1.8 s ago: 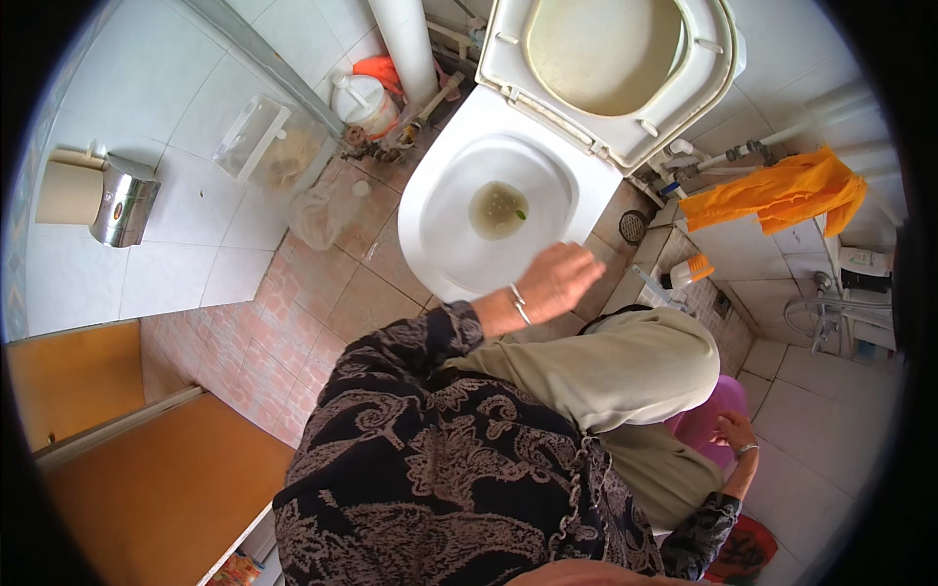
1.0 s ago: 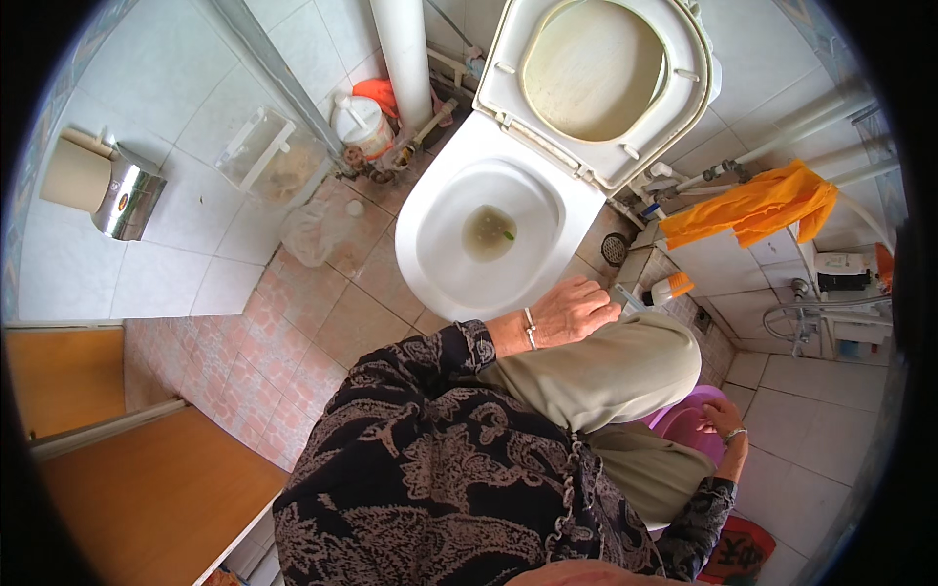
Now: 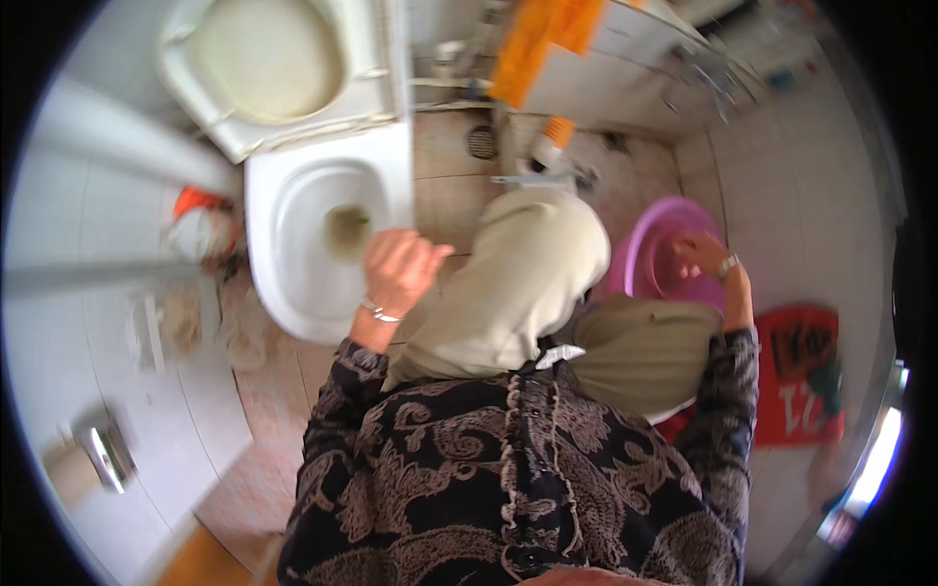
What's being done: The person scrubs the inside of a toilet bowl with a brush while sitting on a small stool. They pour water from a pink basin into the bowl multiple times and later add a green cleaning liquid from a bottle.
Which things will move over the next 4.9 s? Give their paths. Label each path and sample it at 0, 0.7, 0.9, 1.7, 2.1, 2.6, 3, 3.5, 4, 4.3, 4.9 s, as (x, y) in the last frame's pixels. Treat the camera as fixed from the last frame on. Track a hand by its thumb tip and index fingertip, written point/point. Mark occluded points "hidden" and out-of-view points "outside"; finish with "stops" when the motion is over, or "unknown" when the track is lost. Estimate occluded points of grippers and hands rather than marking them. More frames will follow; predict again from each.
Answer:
left hand: (449, 245)/(421, 254) (394, 228)/(377, 255) (395, 242)/(381, 264) (390, 259)/(385, 269) (376, 267)/(373, 263) (368, 262)/(367, 255) (391, 248)/(382, 268) (390, 252)/(380, 272) (393, 255)/(384, 274) (331, 273)/(328, 293) (247, 314)/(255, 315)
right hand: (677, 244)/(677, 254) (683, 272)/(677, 268) (684, 275)/(679, 272) (677, 304)/(673, 298) (677, 303)/(673, 300) (676, 287)/(674, 284) (681, 284)/(677, 272) (680, 292)/(675, 277) (683, 291)/(679, 278) (683, 290)/(678, 281) (687, 282)/(683, 281)

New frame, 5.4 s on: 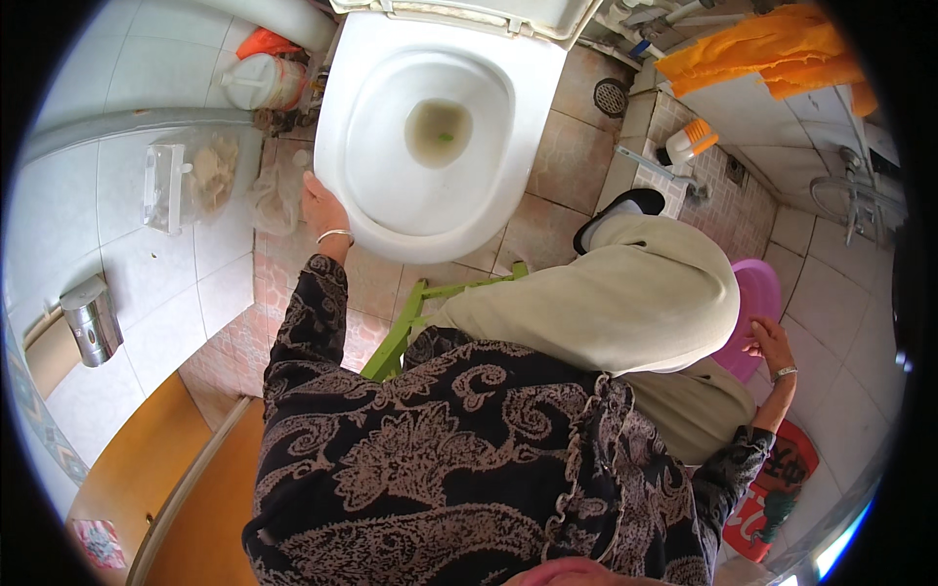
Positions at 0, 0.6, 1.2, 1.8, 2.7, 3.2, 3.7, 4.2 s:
left hand: (309, 173)/(320, 177) (317, 175)/(329, 182) (318, 182)/(329, 185) (326, 187)/(336, 191) (312, 189)/(308, 191) (328, 142)/(325, 142) (796, 95)/(788, 80) (722, 176)/(725, 174)
right hand: (754, 323)/(749, 319) (756, 315)/(751, 312) (761, 314)/(756, 310) (767, 321)/(762, 319) (717, 402)/(717, 393) (707, 407)/(699, 402) (591, 366)/(586, 365) (549, 369)/(548, 365)

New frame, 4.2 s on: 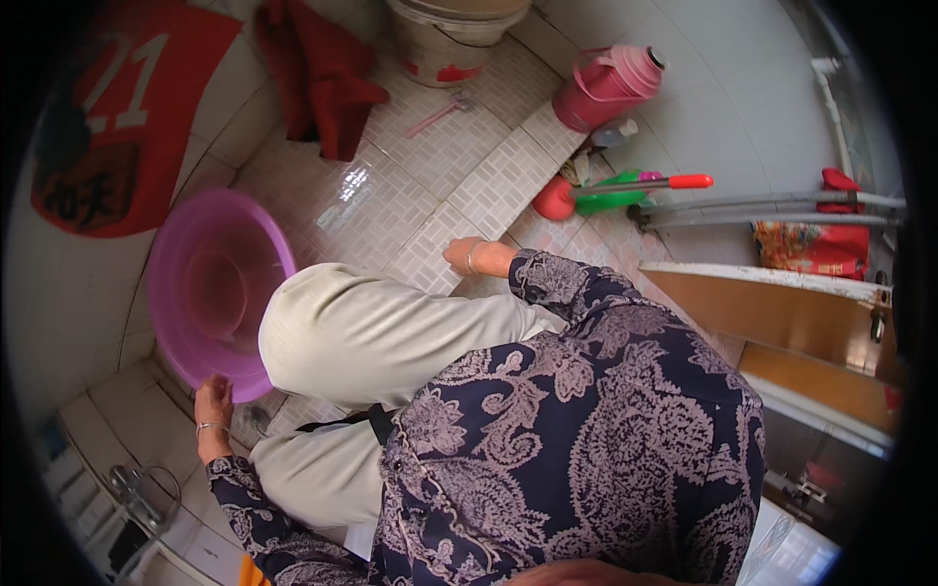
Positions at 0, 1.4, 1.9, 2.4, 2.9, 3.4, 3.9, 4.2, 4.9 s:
left hand: (226, 383)/(221, 380) (212, 397)/(213, 398) (208, 394)/(209, 397) (203, 393)/(203, 398) (201, 395)/(202, 398) (201, 395)/(202, 398) (201, 394)/(203, 397) (202, 389)/(203, 392) (196, 370)/(191, 360)
right hand: (460, 267)/(457, 262) (505, 258)/(509, 263) (496, 267)/(497, 271) (504, 268)/(505, 276) (512, 272)/(515, 277) (508, 273)/(510, 275) (504, 269)/(507, 276) (502, 267)/(503, 273) (417, 194)/(423, 205)

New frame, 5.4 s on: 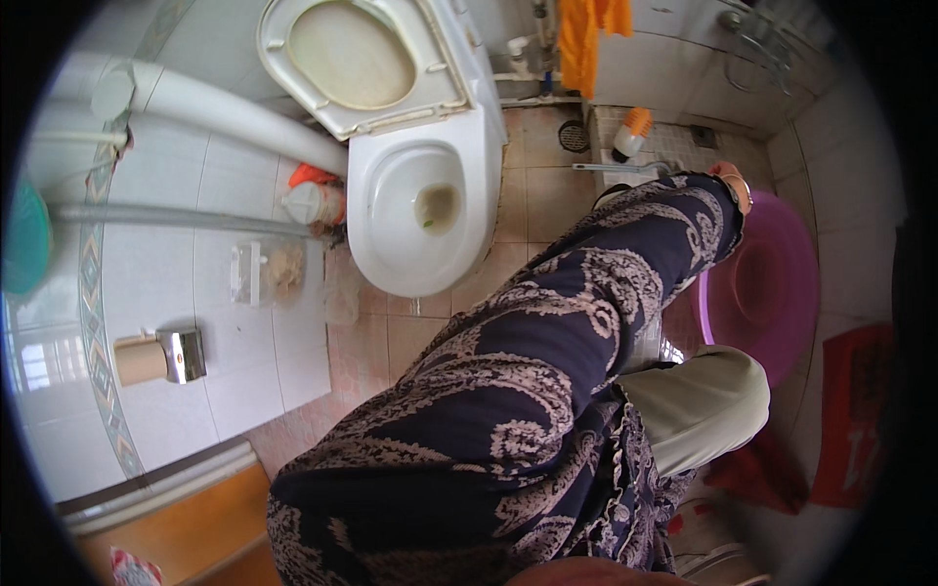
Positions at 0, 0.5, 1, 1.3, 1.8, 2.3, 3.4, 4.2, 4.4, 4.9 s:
white plastic jug with orange label: (314, 204) (314, 204) (314, 204) (314, 204) (314, 204) (314, 204) (314, 204) (340, 218) (339, 225) (345, 227)
left hand: (726, 207)/(724, 205) (730, 223)/(729, 213) (752, 216)/(753, 209) (739, 155)/(741, 154) (342, 250)/(341, 249) (340, 268)/(341, 270) (369, 256)/(371, 255) (334, 211)/(337, 211) (333, 217)/(336, 219) (343, 217)/(345, 221)
right hand: (691, 393)/(681, 396) (716, 373)/(706, 376) (737, 360)/(728, 365) (750, 354)/(741, 359) (798, 289)/(791, 293) (692, 175)/(686, 159) outside outside outside outside

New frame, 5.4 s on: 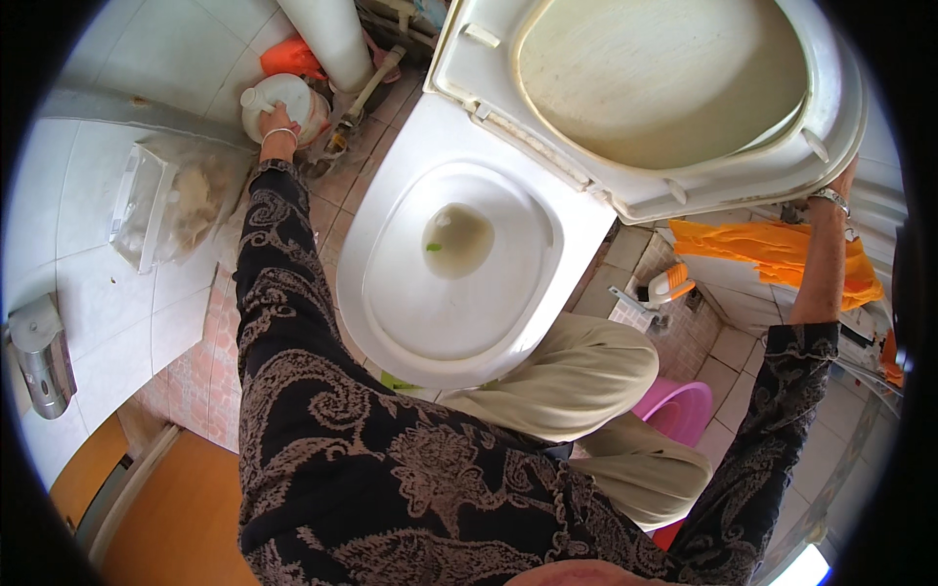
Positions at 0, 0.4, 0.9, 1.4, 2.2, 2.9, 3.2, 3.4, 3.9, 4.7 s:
white plastic jug with orange label: (284, 110) (282, 92) (233, 128) (240, 237) (324, 290) (329, 290) (323, 280) (321, 280) (335, 284) (350, 289)
left hand: (281, 101)/(278, 104) (270, 83)/(268, 84) (166, 102)/(186, 109) (206, 230)/(207, 211) (347, 302)/(334, 268) (361, 312)/(340, 287) (357, 314)/(331, 300) (358, 317)/(331, 306) (369, 332)/(344, 318) (375, 330)/(355, 308)
right hand: (829, 116)/(818, 111) (826, 109)/(810, 101) (782, 56)/(779, 72) (754, 113)/(770, 95) (378, 282)/(355, 269) (405, 287)/(408, 289) (419, 323)/(415, 326) (424, 325)/(411, 332) (448, 370)/(450, 368) (449, 344)/(433, 322)

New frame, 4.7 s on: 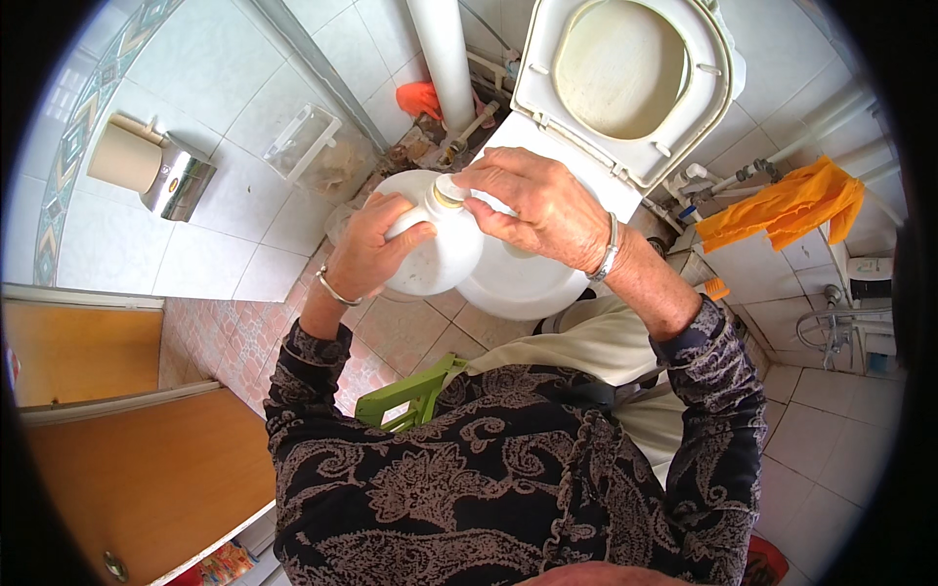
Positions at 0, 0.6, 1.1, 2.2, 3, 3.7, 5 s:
white plastic jug with orange label: (419, 234) (418, 229) (427, 228) (429, 196) (429, 214) (419, 224) (400, 233)
left hand: (430, 231)/(420, 220) (433, 234)/(422, 218) (440, 251)/(418, 237) (462, 189)/(449, 176) (479, 194)/(463, 186) (476, 220)/(461, 209) (468, 235)/(453, 227)
right hand: (479, 206)/(469, 182) (490, 201)/(470, 179) (497, 221)/(483, 205) (517, 176)/(512, 157) (697, 254)/(694, 247) (674, 287)/(679, 281) (670, 294)/(674, 286)

